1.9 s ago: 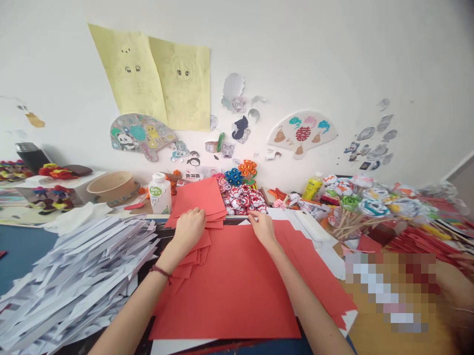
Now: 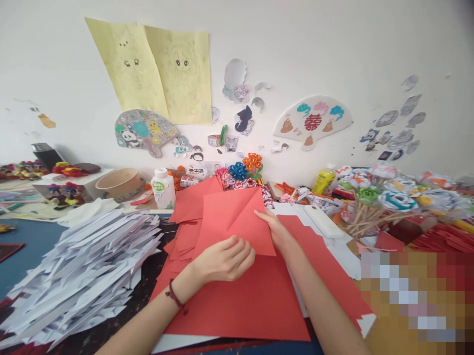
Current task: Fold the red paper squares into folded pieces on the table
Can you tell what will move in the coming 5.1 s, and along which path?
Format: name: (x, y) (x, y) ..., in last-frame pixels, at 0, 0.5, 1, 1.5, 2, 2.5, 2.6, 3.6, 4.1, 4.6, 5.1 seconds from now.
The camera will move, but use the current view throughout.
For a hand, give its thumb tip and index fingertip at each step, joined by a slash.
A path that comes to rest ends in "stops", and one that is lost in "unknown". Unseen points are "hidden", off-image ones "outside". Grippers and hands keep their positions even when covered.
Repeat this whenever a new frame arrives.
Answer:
red paper sheet: (236, 224) (242, 228) (249, 230) (242, 281) (254, 259) (249, 262) stops
left hand: (247, 259)/(251, 253) (240, 257)/(243, 220) (224, 251)/(234, 243) (215, 313)/(236, 297) (232, 270)/(251, 255) (239, 282)/(255, 267) (238, 282)/(255, 268) (239, 285)/(255, 271) (237, 281)/(255, 268) (243, 284)/(255, 268) (243, 284)/(254, 266)

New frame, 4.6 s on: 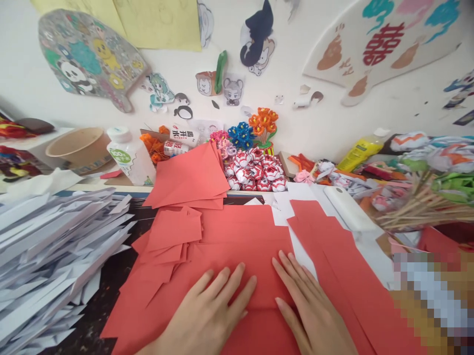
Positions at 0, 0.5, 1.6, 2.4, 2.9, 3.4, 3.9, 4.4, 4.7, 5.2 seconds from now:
left hand: (237, 307)/(256, 284) (237, 306)/(255, 282) (231, 299)/(253, 277) (231, 318)/(255, 298) (232, 321)/(252, 297) (230, 344)/(247, 310) (228, 332)/(248, 307) (220, 310)/(237, 292) (224, 318)/(237, 291) (222, 315)/(238, 291)

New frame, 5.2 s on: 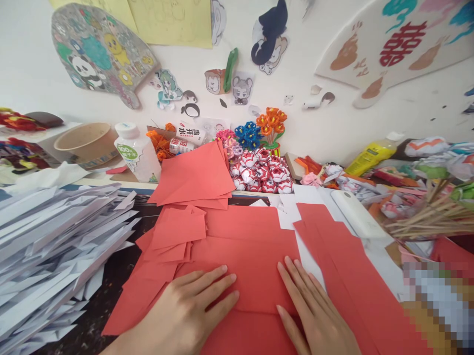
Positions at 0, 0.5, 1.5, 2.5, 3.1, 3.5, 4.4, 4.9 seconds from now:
red paper sheet: (245, 274) (246, 274) (234, 283) (251, 286) (243, 286) (243, 289) (246, 293) (251, 306)
left hand: (227, 320)/(243, 295) (224, 320)/(247, 301) (162, 335)/(200, 312) (244, 300)/(261, 267) (240, 299)/(256, 267) (240, 299)/(256, 265) (239, 302)/(258, 267) (243, 318)/(244, 308)
right hand: (284, 306)/(284, 268) (285, 304)/(282, 266) (283, 309)/(280, 269) (287, 302)/(280, 270) (235, 317)/(257, 331) (233, 326)/(261, 329) (314, 340)/(350, 352) (267, 334)/(261, 296)

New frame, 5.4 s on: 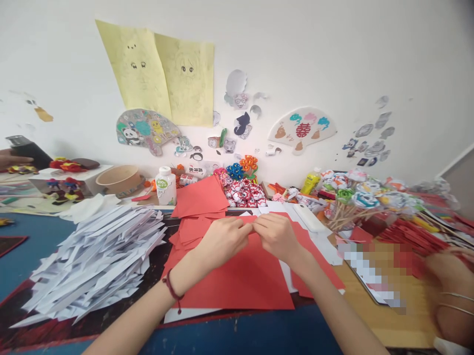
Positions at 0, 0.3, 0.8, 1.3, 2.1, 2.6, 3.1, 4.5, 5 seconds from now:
red paper sheet: (250, 231) (246, 230) (234, 229) (234, 224) (235, 225) (232, 204) (237, 220) (232, 225) (244, 235)
left hand: (241, 231)/(241, 237) (232, 231)/(227, 239) (208, 232)/(209, 232) (224, 221)/(226, 229) (196, 213)/(210, 217) (212, 202)/(214, 204) (240, 228)/(240, 219) (226, 201)/(224, 186) (232, 202)/(234, 198)
right hand: (259, 225)/(257, 236) (259, 218)/(256, 228) (258, 220)/(256, 228) (241, 221)/(239, 226) (274, 223)/(279, 232) (249, 209)/(248, 215) (238, 217)/(237, 220) (256, 210)/(254, 212) (261, 210)/(253, 203)

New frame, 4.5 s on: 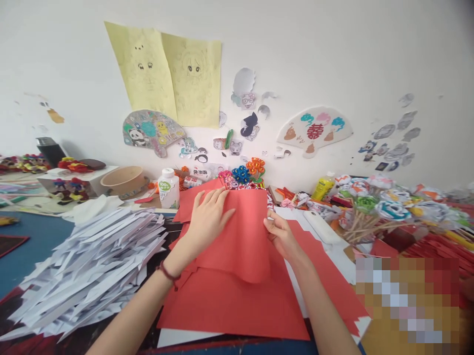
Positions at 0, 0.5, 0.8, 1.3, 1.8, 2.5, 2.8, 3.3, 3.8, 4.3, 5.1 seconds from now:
red paper sheet: (237, 235) (251, 247) (253, 261) (238, 289) (238, 293) (236, 293) (236, 293) (235, 290) (244, 277) (244, 280) (233, 270)
left hand: (231, 208)/(230, 191) (238, 208)/(240, 204) (241, 211)/(241, 220) (235, 239)/(234, 244) (237, 235)/(237, 241) (237, 237)/(238, 241) (237, 238)/(237, 243) (238, 234)/(239, 240) (223, 230)/(220, 228) (219, 232)/(218, 230) (222, 228)/(215, 214)
right hand: (265, 220)/(263, 221) (270, 219)/(261, 210) (273, 216)/(262, 212) (260, 220)/(253, 218) (241, 234)/(238, 243) (242, 238)/(241, 246) (242, 238)/(240, 246) (245, 236)/(240, 242) (251, 229)/(250, 229) (247, 236)/(250, 242) (249, 238)/(251, 245)

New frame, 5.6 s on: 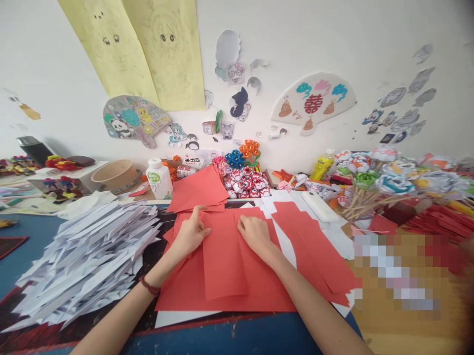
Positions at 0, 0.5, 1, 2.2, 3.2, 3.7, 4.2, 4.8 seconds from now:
red paper sheet: (224, 254) (222, 252) (221, 255) (219, 266) (225, 235) (229, 216) (224, 220) (224, 220)
left hand: (210, 229)/(209, 211) (210, 237)/(208, 217) (209, 241)/(204, 229) (212, 271)/(204, 247) (213, 235)/(210, 216) (233, 222)/(231, 202) (222, 212)/(222, 207) (218, 211)/(221, 206)
right hand: (243, 222)/(244, 227) (244, 220)/(245, 228) (242, 224)/(243, 229) (241, 227)/(241, 231) (238, 218)/(237, 203) (242, 218)/(243, 198) (235, 218)/(240, 226) (235, 220)/(240, 225)

